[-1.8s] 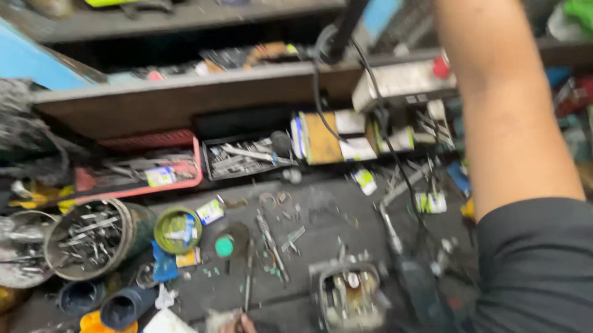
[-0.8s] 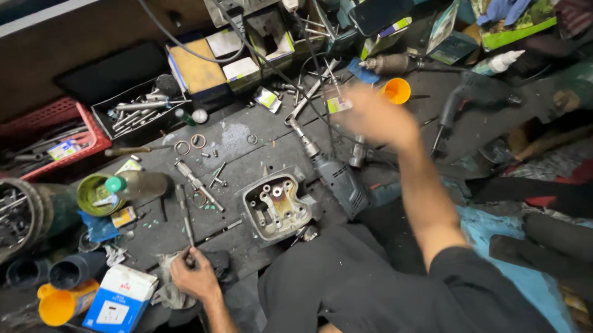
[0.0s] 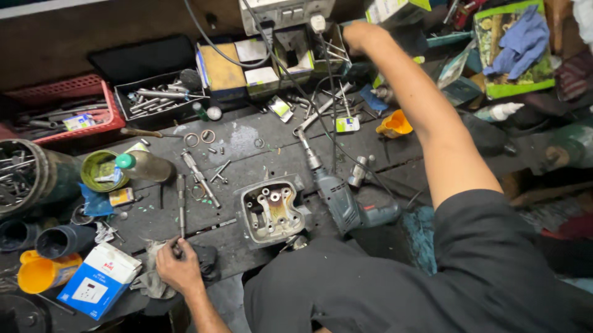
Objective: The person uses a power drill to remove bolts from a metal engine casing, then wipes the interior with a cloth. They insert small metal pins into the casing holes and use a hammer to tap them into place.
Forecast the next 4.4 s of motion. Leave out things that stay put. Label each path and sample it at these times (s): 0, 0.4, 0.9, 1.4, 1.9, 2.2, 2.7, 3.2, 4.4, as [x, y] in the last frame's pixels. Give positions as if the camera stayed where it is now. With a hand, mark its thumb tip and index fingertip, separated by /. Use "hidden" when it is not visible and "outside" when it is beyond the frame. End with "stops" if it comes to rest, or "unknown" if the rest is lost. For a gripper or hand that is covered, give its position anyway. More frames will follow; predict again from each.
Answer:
small metal valve guide tube: hidden hidden [360, 25] [268, 182] [261, 193] [267, 192] [280, 181] [270, 201] [245, 226]
left hand: [180, 239]/[177, 239] [178, 241]/[175, 242] [172, 239]/[169, 239] [161, 239]/[159, 236] [190, 228]/[188, 223] [199, 220]/[197, 215] [200, 220]/[199, 215] [201, 221]/[200, 215] [245, 231]/[246, 225]
right hand: [351, 54]/[349, 44] [346, 58]/[346, 49] [363, 30]/[366, 22] [274, 184]/[265, 168] [268, 188]/[257, 186] [277, 189]/[267, 188] [289, 180]/[281, 177] [275, 205]/[273, 196] [257, 231]/[247, 222]

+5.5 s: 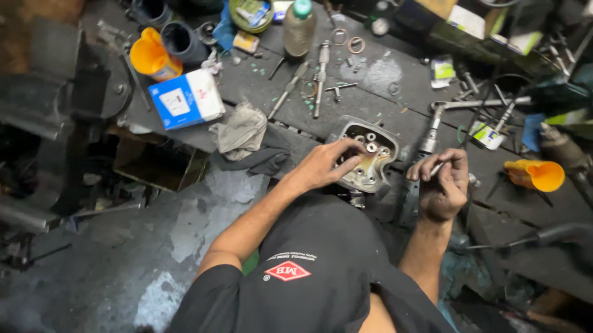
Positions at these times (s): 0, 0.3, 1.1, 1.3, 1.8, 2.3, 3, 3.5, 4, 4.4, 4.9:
small metal valve guide tube: [436, 168] [428, 164] [404, 153] [398, 143] [400, 156] [403, 155] hidden hidden hidden hidden hidden
black cloth: [264, 157] [264, 157] [134, 168] [202, 149] [286, 115] [278, 108] [269, 107] stops
light grey rag: [241, 130] [241, 130] [155, 115] [212, 113] [228, 106] stops
dark engine valve: [494, 188] [494, 188] [494, 188] [494, 188] [494, 188] [494, 188] [504, 198] [497, 204] [504, 182] [502, 176] [502, 176]
steel-stemmed engine valve: [544, 198] [544, 198] [544, 198] [544, 198] [544, 198] [544, 198] [544, 198] [544, 198] [544, 198] [555, 202] hidden
left hand: [358, 162]/[360, 149] [304, 148]/[297, 128] [132, 170]/[90, 162] [184, 159]/[164, 143] [276, 149]/[269, 132] [270, 150]/[265, 141] [309, 142]/[308, 133] [338, 148]/[341, 140] [332, 153]/[334, 143] [334, 154]/[337, 144] [380, 187]/[400, 171]
right hand: [449, 164]/[443, 159] [424, 170]/[416, 168] [414, 149]/[408, 144] [409, 148]/[402, 143] [404, 164]/[396, 158] [405, 165]/[397, 159] [516, 201]/[533, 204] [506, 197]/[515, 196] [522, 207]/[526, 210] [570, 207]/[584, 206] [379, 181]/[386, 169]

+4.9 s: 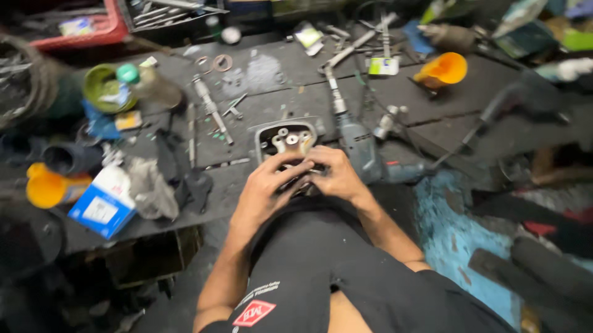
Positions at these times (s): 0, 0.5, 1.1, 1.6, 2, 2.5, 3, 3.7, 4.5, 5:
small metal valve guide tube: hidden hidden hidden [304, 146] [313, 149] [315, 156] [315, 154] [315, 158] [301, 172] [298, 166]
steel-stemmed engine valve: hidden hidden [165, 173] [287, 176] [298, 158] [300, 165] [299, 164] [299, 168] [302, 175] [303, 169]
left hand: [303, 184]/[306, 162] [288, 206]/[288, 185] [165, 185]/[154, 176] [256, 187]/[266, 187] [255, 187]/[270, 175] [262, 189]/[274, 179] [263, 188]/[272, 179] [260, 197]/[271, 182] [275, 200]/[285, 184] [293, 182]/[297, 165]
right hand: [309, 172]/[308, 159] [298, 193]/[300, 187] [330, 153]/[329, 152] [318, 155]/[307, 137] [315, 154]/[320, 137] [322, 154]/[330, 142] [328, 152]/[325, 140] [334, 157]/[322, 146] [326, 172]/[308, 161] [299, 150]/[291, 145]

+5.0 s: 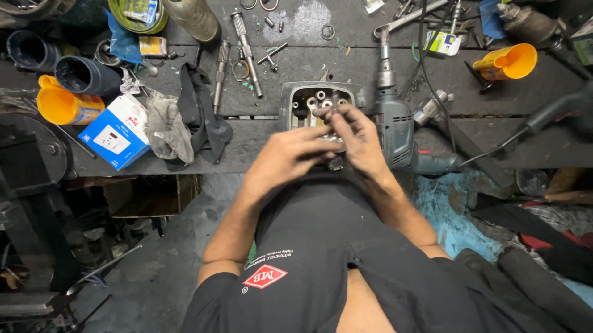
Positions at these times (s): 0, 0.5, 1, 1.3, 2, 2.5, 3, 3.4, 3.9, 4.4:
small metal valve guide tube: [332, 137] [296, 126] hidden hidden hidden [297, 112] [295, 113] [302, 119] [307, 121] [311, 123]
steel-stemmed engine valve: [326, 139] [298, 126] [296, 134] [302, 132] [314, 129] [323, 126] [322, 124] [329, 126] [320, 123] [311, 121]
left hand: [322, 153]/[332, 136] [289, 122]/[298, 112] [292, 130]/[287, 131] [297, 128]/[293, 134] [297, 127]/[297, 128] [280, 110]/[285, 106] [287, 124]/[304, 110] [290, 129]/[306, 111] [308, 142]/[326, 126] [311, 119]/[313, 112]
right hand: [336, 119]/[328, 112] [318, 148]/[315, 147] [333, 165]/[317, 156] [331, 162]/[316, 157] [330, 155]/[317, 153] [352, 141]/[347, 150] [352, 130]/[349, 145] [364, 138]/[356, 141] [346, 139]/[339, 146] [342, 151]/[327, 146]

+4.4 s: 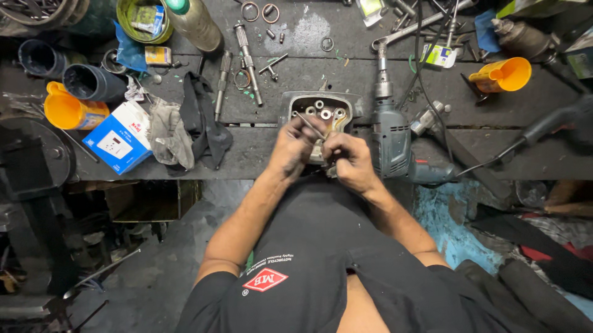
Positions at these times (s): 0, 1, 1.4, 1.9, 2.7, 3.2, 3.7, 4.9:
small metal valve guide tube: [313, 130] [285, 121] hidden hidden [291, 133] hidden hidden hidden
steel-stemmed engine valve: [313, 129] [303, 132] [300, 133] [289, 127] [292, 131] [299, 138] [295, 139] [355, 146]
left hand: [313, 127]/[315, 120] [301, 125]/[295, 121] [288, 126]/[281, 118] [284, 125]/[281, 114] [289, 133]/[284, 124] [298, 140]/[294, 130] [289, 130]/[273, 125] [324, 157]/[335, 145]
right hand: [343, 158]/[329, 153] [333, 163]/[319, 154] [336, 161]/[318, 153] [333, 162]/[317, 154] [326, 159]/[310, 155] [331, 162]/[319, 156] [326, 165]/[314, 159] [338, 138]/[356, 134]

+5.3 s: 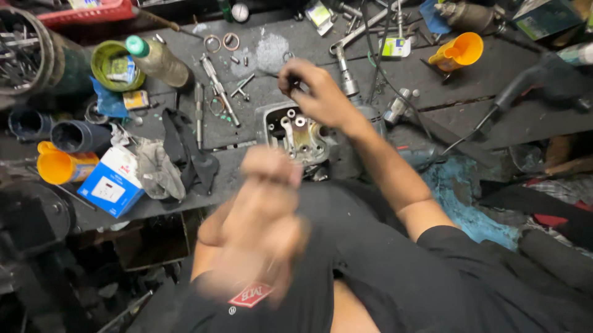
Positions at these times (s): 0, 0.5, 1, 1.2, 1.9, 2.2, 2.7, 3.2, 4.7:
small metal valve guide tube: hidden [267, 119] [262, 128] [265, 128] [265, 129] [265, 130] [250, 128] [243, 122] [265, 152]
steel-stemmed engine valve: [275, 76] [289, 122] [286, 130] [287, 131] [285, 140] [272, 133] [265, 133] [265, 131] [284, 145]
left hand: [309, 249]/[294, 237] [260, 131]/[260, 118] [271, 134]/[268, 122] [270, 136]/[268, 121] [289, 148]/[282, 130] [271, 134]/[272, 127] [270, 134]/[265, 130] [256, 127]/[252, 121] [276, 150]/[279, 135]
right hand: [292, 100]/[293, 93] [316, 125]/[311, 135] [316, 128]/[314, 142] [317, 130]/[314, 143] [307, 134]/[305, 146] [302, 142]/[298, 153] [295, 144]/[294, 156] [294, 145]/[290, 153] [298, 133]/[299, 146]

